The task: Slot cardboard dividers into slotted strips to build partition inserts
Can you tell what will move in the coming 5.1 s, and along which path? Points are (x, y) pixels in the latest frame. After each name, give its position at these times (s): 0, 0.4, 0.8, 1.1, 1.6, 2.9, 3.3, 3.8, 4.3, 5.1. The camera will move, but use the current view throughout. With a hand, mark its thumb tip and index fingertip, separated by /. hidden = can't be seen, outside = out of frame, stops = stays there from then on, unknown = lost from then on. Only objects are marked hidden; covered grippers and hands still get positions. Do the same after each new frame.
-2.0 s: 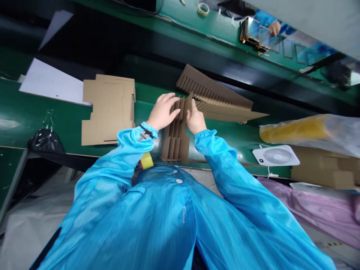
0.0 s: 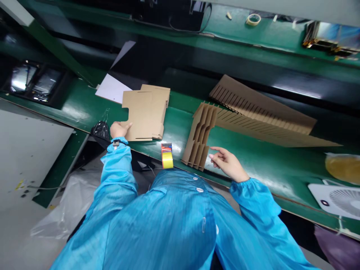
notched cardboard divider: (143, 115) (163, 116) (255, 135) (250, 136) (245, 138) (230, 138) (224, 137) (223, 136) (219, 134) (215, 135)
left hand: (130, 124)/(122, 124) (155, 120)/(149, 120) (217, 157)/(214, 148) (205, 176)/(208, 169) (204, 172)/(205, 169) (203, 168)/(204, 168) stops
right hand: (209, 155)/(209, 150) (178, 165)/(185, 138) (254, 166)/(243, 170) (255, 167)/(244, 175) (251, 169)/(242, 179) (225, 164)/(219, 161) (216, 163)/(214, 159) (219, 162)/(223, 150) (211, 162)/(214, 150) (209, 140)/(210, 128)

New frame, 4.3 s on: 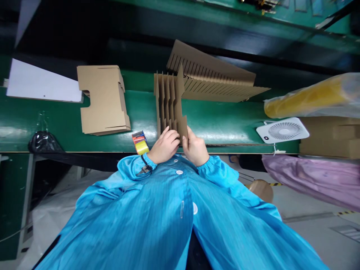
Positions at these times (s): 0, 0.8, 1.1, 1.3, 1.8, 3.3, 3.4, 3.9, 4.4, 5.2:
notched cardboard divider: (103, 99) (103, 99) (103, 99) (103, 99) (104, 103) (210, 101) (208, 101) (197, 102) (192, 104) (188, 107)
left hand: (177, 145)/(179, 146) (178, 148)/(179, 147) (128, 121)/(123, 114) (99, 123)/(73, 121) (93, 125)/(86, 126) (182, 148)/(183, 140) (182, 148)/(183, 141) stops
right hand: (184, 138)/(184, 126) (177, 117)/(175, 104) (182, 120)/(181, 106) (185, 128)/(182, 117) (181, 131)/(178, 124) (218, 125)/(212, 128) (215, 125)/(210, 127) (201, 128)/(196, 127) (193, 127)/(192, 122) (185, 139)/(190, 125)

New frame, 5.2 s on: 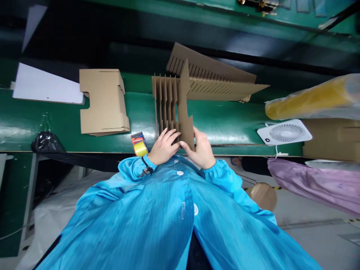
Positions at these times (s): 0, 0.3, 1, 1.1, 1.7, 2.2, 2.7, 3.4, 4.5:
notched cardboard divider: (102, 101) (102, 101) (102, 101) (102, 101) (102, 101) (102, 101) (102, 101) (104, 104) (215, 95)
left hand: (179, 146)/(179, 145) (179, 147)/(180, 144) (178, 147)/(180, 145) (179, 147)/(180, 144) (179, 148)/(179, 146) (178, 147)/(179, 145) (177, 147)/(179, 143) (91, 129)/(87, 130) (183, 149)/(187, 143)
right hand: (182, 140)/(188, 126) (188, 132)/(191, 113) (185, 129)/(182, 120) (184, 128)/(181, 120) (181, 103)/(181, 88) (179, 126)/(179, 111) (182, 128)/(184, 115) (196, 145)/(194, 138) (226, 122)/(230, 107)

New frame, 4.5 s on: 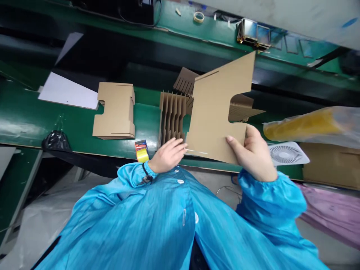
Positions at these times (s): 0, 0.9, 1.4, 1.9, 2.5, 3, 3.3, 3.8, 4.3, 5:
notched cardboard divider: (215, 113) (204, 120) (196, 119) (195, 121) (196, 122) (196, 122) (195, 122) (190, 119) (191, 121) (187, 125)
right hand: (224, 136)/(228, 124) (219, 134)/(220, 120) (205, 131)/(205, 116) (202, 134)/(205, 118) (204, 133)/(208, 116) (205, 132)/(208, 117) (205, 134)/(206, 119) (190, 142)/(196, 128) (191, 123)/(195, 109) (186, 145)/(188, 127)

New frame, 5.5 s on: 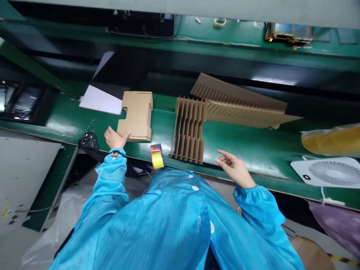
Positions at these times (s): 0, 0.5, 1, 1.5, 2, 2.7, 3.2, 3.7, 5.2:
notched cardboard divider: (136, 116) (133, 111) (216, 116) (233, 126) (224, 126) (212, 124) (211, 124) (210, 125) (206, 131)
left hand: (129, 129)/(113, 126) (118, 125)/(117, 125) (209, 173)/(223, 170) (200, 161)/(202, 155) (201, 163)/(202, 156) (199, 161)/(204, 160) (199, 161)/(203, 160) (200, 161)/(203, 160) (124, 133)/(118, 135)
right hand: (215, 159)/(214, 151) (214, 156)/(213, 151) (224, 147)/(214, 139) (247, 146)/(245, 139) (231, 140)/(233, 137) (215, 150)/(215, 144) (212, 150)/(213, 144) (210, 151)/(212, 147) (219, 141)/(217, 133)

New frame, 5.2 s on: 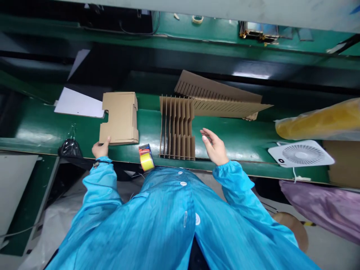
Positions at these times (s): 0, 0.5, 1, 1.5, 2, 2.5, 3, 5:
notched cardboard divider: (120, 118) (106, 112) (202, 118) (219, 124) (208, 123) (201, 122) (200, 122) (195, 130)
notched cardboard divider: hidden (124, 119) (124, 119) (124, 119) (124, 119) (124, 119) (124, 119) (114, 115)
left hand: (110, 138)/(104, 140) (91, 132)/(83, 130) (202, 178)/(209, 175) (190, 160)/(192, 153) (189, 159)/(191, 154) (190, 159)/(192, 153) (187, 158)/(194, 155) (97, 129)/(99, 131)
right hand: (203, 137)/(202, 129) (206, 145)/(202, 142) (217, 149)/(212, 143) (237, 142)/(234, 138) (222, 135)/(221, 134) (207, 144)/(207, 141) (201, 150)/(202, 146) (207, 143)/(203, 138)

